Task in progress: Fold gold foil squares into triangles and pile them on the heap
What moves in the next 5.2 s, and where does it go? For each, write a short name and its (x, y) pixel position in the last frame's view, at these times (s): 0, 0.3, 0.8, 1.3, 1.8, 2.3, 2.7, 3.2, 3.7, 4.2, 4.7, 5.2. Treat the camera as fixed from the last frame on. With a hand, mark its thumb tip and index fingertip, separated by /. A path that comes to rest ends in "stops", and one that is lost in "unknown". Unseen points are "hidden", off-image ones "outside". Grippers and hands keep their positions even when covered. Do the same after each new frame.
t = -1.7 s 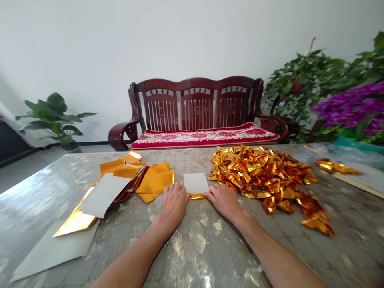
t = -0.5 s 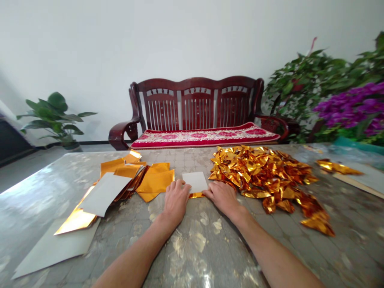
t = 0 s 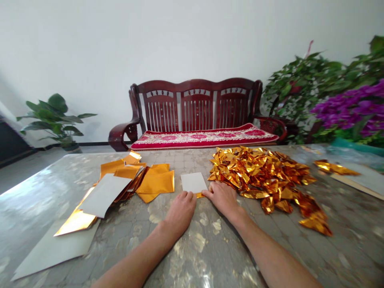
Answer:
gold foil square with white back: (194, 186) (194, 185) (194, 186) (186, 193) (193, 221) (193, 224) (198, 200) (197, 187) stops
left hand: (192, 204)/(195, 201) (193, 206)/(197, 200) (189, 209)/(191, 208) (195, 214)/(200, 210) (193, 197)/(193, 190) (189, 199)/(188, 196) (190, 190)/(191, 187) (192, 193)/(194, 193) (192, 196)/(190, 201) (191, 194)/(187, 202) (188, 194)/(185, 199) (190, 196)/(186, 198)
right hand: (205, 190)/(212, 192) (200, 191)/(208, 189) (207, 189)/(211, 186) (205, 190)/(209, 188) (198, 202)/(200, 195) (199, 206)/(201, 199) (206, 190)/(206, 191) (205, 193)/(207, 195) (206, 196)/(206, 199) (206, 192)/(206, 194) stops

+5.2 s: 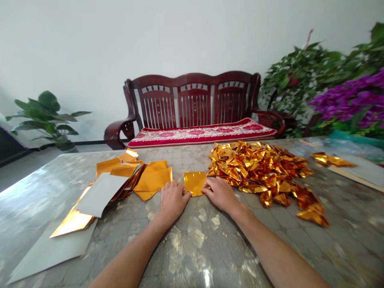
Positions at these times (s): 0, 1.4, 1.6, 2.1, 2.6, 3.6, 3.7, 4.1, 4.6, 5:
gold foil square with white back: (196, 183) (196, 184) (192, 184) (188, 192) (192, 211) (196, 186) (199, 185) (197, 186) stops
left hand: (188, 192)/(185, 195) (188, 204)/(191, 204) (188, 205)/(191, 206) (200, 205)/(201, 209) (188, 194)/(189, 183) (187, 187)/(188, 189) (188, 188)/(191, 188) (190, 194)/(190, 198) (189, 192)/(187, 197) (189, 190)/(185, 193)
right hand: (204, 189)/(206, 190) (211, 187)/(212, 186) (213, 183)/(214, 185) (202, 194)/(203, 190) (199, 199)/(195, 196) (208, 187)/(203, 185) (208, 188)/(203, 188) (203, 194)/(204, 197) (203, 191)/(205, 195) (204, 191)/(206, 191)

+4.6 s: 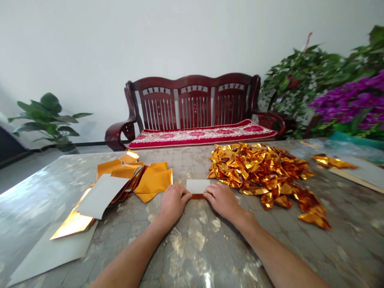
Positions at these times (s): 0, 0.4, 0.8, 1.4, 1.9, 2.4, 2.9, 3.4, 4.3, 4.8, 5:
gold foil square with white back: (198, 189) (197, 189) (197, 189) (196, 189) (198, 195) (197, 201) (196, 203) (191, 194) (196, 197) (196, 193) (196, 192)
left hand: (190, 193)/(187, 199) (190, 191)/(185, 194) (190, 193)/(188, 189) (191, 207)/(193, 205) (189, 196)/(190, 192) (187, 192)/(193, 188) (185, 191)/(193, 188) (189, 206)/(199, 211) (190, 210)/(194, 200) (193, 197)/(191, 203) (190, 194)/(189, 198)
right hand: (204, 192)/(206, 197) (204, 192)/(206, 192) (206, 192)/(206, 190) (206, 191)/(207, 187) (206, 200)/(203, 204) (205, 195)/(196, 196) (202, 197)/(193, 197) (202, 198)/(198, 197) (204, 203)/(202, 199) (205, 193)/(205, 192) (204, 186)/(205, 191)

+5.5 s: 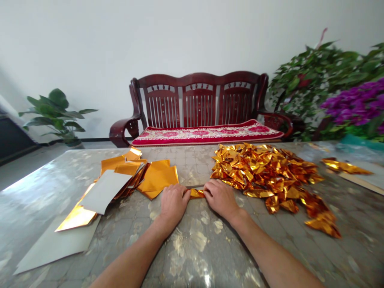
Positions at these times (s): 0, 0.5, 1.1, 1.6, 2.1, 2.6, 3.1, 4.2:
left hand: (190, 190)/(187, 196) (188, 192)/(185, 196) (187, 191)/(183, 195) (186, 192)/(184, 188) (196, 202)/(197, 201) (197, 211)/(201, 204) (202, 219)/(201, 201) (189, 207)/(192, 207)
right hand: (205, 189)/(206, 193) (207, 188)/(207, 191) (208, 188)/(209, 191) (208, 188)/(210, 188) (208, 186)/(211, 187) (207, 187)/(211, 187) (203, 189)/(210, 185) (200, 195)/(201, 197)

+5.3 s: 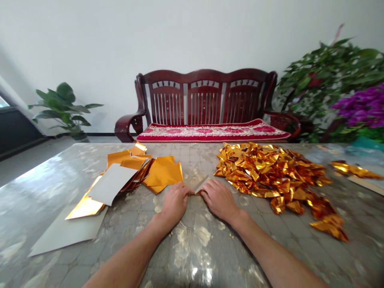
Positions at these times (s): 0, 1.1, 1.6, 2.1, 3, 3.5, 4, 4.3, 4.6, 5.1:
left hand: (186, 194)/(194, 194) (187, 191)/(190, 192) (185, 191)/(189, 191) (192, 190)/(190, 192) (191, 190)/(189, 191) (192, 190)/(190, 190) (197, 198)/(197, 198) (196, 199)/(197, 199) (196, 206)/(200, 208) (205, 204)/(206, 204)
right hand: (202, 190)/(204, 193) (202, 187)/(204, 190) (202, 185)/(203, 189) (202, 186)/(203, 190) (203, 186)/(204, 188) (204, 186)/(201, 184) (205, 186)/(205, 184) (206, 186)/(208, 185) (208, 185)/(207, 185) (211, 183)/(209, 186)

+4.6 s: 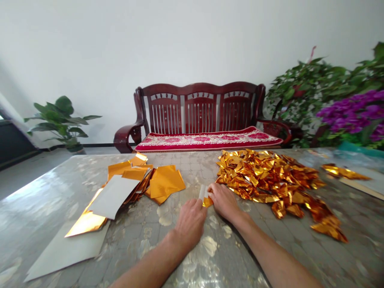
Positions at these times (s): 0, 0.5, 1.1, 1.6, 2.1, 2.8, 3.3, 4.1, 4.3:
gold foil square with white back: (205, 198) (207, 202) (206, 201) (208, 202) (207, 202) (207, 208) stops
left hand: (200, 215)/(204, 217) (208, 213)/(209, 213) (208, 215)/(208, 211) (209, 214)/(210, 207) (208, 215)/(209, 204) (207, 215)/(207, 205) (207, 215)/(206, 205) (207, 215)/(203, 203) (207, 215)/(203, 202)
right hand: (211, 193)/(209, 193) (213, 191)/(211, 194) (212, 193)/(210, 188) (209, 194)/(210, 196) (209, 195)/(208, 196) (208, 197)/(204, 199) (207, 199)/(206, 202) (208, 198)/(208, 204) (208, 198)/(209, 204)

